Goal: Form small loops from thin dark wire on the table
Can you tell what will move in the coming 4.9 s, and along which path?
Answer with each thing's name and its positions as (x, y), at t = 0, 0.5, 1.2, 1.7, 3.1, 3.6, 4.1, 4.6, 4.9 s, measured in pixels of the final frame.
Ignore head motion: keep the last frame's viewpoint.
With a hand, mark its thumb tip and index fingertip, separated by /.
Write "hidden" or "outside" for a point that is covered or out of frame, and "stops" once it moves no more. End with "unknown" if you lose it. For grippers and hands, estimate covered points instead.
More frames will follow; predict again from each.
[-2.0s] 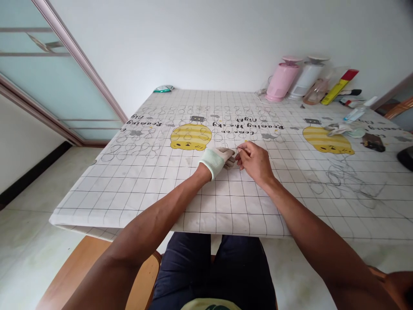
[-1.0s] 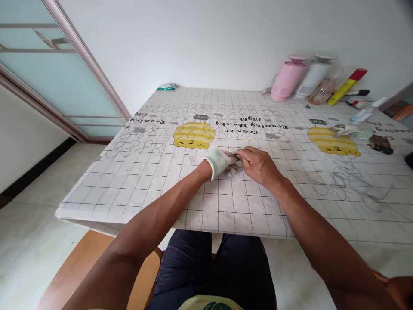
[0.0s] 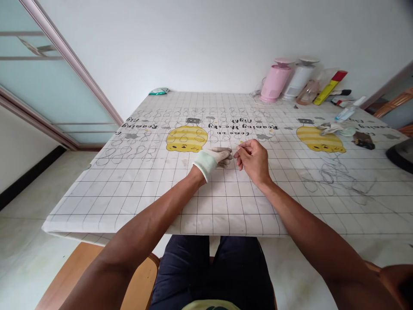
thin dark wire piece: (233, 153) (232, 153) (231, 154) (225, 153) (224, 148) (227, 150) (223, 143) (221, 151) (205, 165)
left hand: (231, 152)/(232, 151) (230, 154)/(230, 154) (232, 152)/(230, 152) (223, 148)/(223, 150) (220, 141)/(223, 144) (226, 143)/(227, 145) (217, 139)/(222, 139) (218, 148)/(220, 151) (203, 170)/(205, 162)
right hand: (236, 145)/(241, 149) (232, 152)/(236, 156) (232, 152)/(235, 156) (226, 155)/(228, 159) (230, 148)/(228, 155) (231, 151)/(227, 156) (244, 138)/(231, 149) (232, 149)/(234, 157) (225, 159)/(231, 169)

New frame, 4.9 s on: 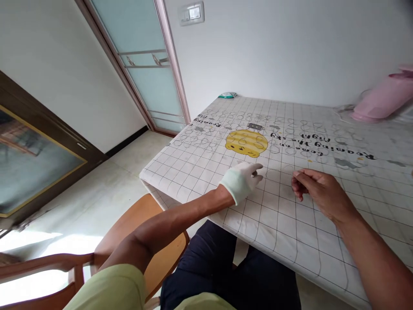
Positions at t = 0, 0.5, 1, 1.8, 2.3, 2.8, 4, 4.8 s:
thin dark wire piece: (264, 171) (270, 186) (245, 171) (222, 152) hidden hidden hidden hidden
left hand: (261, 175)/(264, 168) (263, 189)/(261, 190) (242, 178)/(241, 183) (227, 155)/(222, 159) (258, 182)/(254, 185) (307, 194)/(302, 198) (306, 189)/(303, 194) (308, 188)/(303, 195)
right hand: (291, 172)/(294, 185) (287, 177)/(291, 192) (287, 173)/(284, 185) (282, 175)/(284, 188) (283, 174)/(283, 188) (301, 166)/(297, 179) (395, 194)/(387, 199) outside

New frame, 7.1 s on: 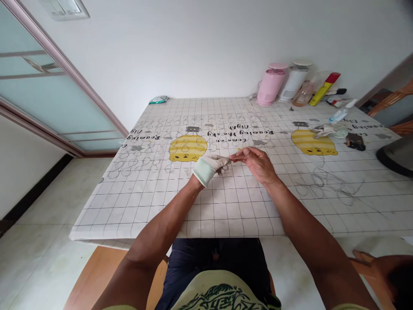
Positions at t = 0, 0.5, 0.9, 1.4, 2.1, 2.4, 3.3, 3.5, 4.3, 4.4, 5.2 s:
thin dark wire piece: (229, 161) (233, 165) (235, 170) (236, 175) (227, 162) (229, 164) (230, 160) (230, 159) (237, 159) (235, 158) (228, 156)
left hand: (232, 158)/(230, 163) (234, 162)/(230, 167) (235, 169)/(231, 174) (236, 176)/(231, 179) (225, 158)/(223, 163) (228, 162)/(225, 166) (223, 159)/(224, 164) (223, 158)/(225, 162) (235, 159)/(235, 157) (233, 158)/(233, 154) (224, 152)/(226, 155)
right hand: (246, 149)/(238, 155) (246, 155)/(241, 161) (250, 156)/(244, 167) (252, 156)/(247, 172) (274, 140)/(240, 148) (238, 158)/(232, 162) (240, 156)/(239, 158) (239, 156)/(239, 158) (245, 149)/(242, 149) (243, 150)/(240, 151) (235, 155)/(232, 157)

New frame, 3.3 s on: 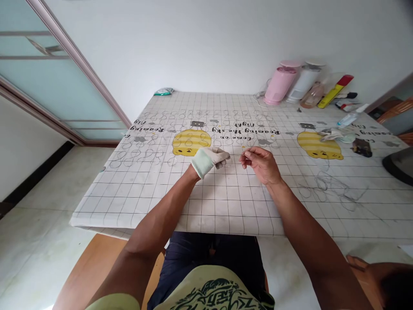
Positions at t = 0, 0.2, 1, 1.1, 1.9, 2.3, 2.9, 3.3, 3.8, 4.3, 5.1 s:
left hand: (228, 156)/(229, 160) (229, 154)/(230, 159) (241, 156)/(240, 154) (239, 155)/(238, 152) (230, 148)/(232, 152) (229, 150)/(230, 154) (233, 159)/(234, 164) (233, 162)/(234, 165) (233, 148)/(235, 155) (238, 157)/(239, 155) (234, 159)/(236, 158)
right hand: (246, 153)/(245, 156) (246, 153)/(245, 155) (252, 147)/(248, 147) (249, 147)/(246, 148) (241, 152)/(238, 154) (240, 153)/(236, 157) (242, 158)/(239, 148) (242, 160)/(239, 148) (244, 157)/(240, 151) (245, 154)/(244, 147) (242, 159)/(235, 150)

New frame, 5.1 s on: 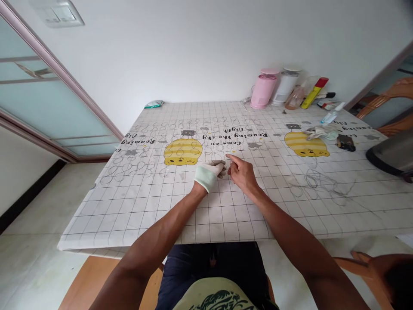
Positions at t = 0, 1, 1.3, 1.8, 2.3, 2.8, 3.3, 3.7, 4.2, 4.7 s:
thin dark wire piece: (226, 165) (226, 165) (226, 166) (226, 164) (227, 164) (228, 166) (226, 163) (226, 162) (226, 164) (233, 157)
left hand: (223, 165)/(226, 164) (225, 169)/(228, 169) (226, 169)/(227, 170) (223, 161)/(223, 161) (224, 166)/(226, 169) (223, 168)/(227, 173) (223, 164)/(227, 165) (220, 165)/(226, 165) (221, 167)/(226, 169) (219, 164)/(226, 163)
right hand: (231, 164)/(225, 156) (230, 169)/(221, 165) (229, 167)/(224, 169) (230, 161)/(228, 159) (229, 163)/(230, 167) (229, 167)/(230, 171) (228, 163)/(228, 166) (230, 163)/(226, 162) (230, 166)/(224, 166) (241, 152)/(237, 156)

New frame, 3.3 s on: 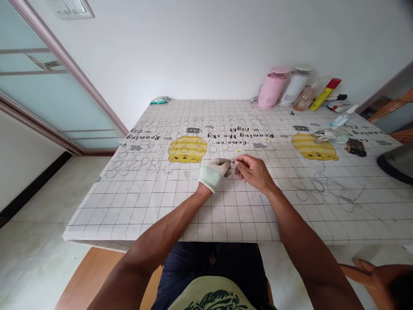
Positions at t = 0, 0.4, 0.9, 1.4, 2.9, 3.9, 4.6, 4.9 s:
thin dark wire piece: (232, 163) (232, 161) (232, 163) (240, 156) (189, 167) hidden hidden hidden
right hand: (235, 162)/(234, 166) (236, 163)/(232, 162) (236, 166)/(229, 165) (249, 152)/(243, 155) (192, 155)/(195, 158) (193, 152)/(195, 156) (353, 170)/(356, 174) (331, 166)/(336, 165)

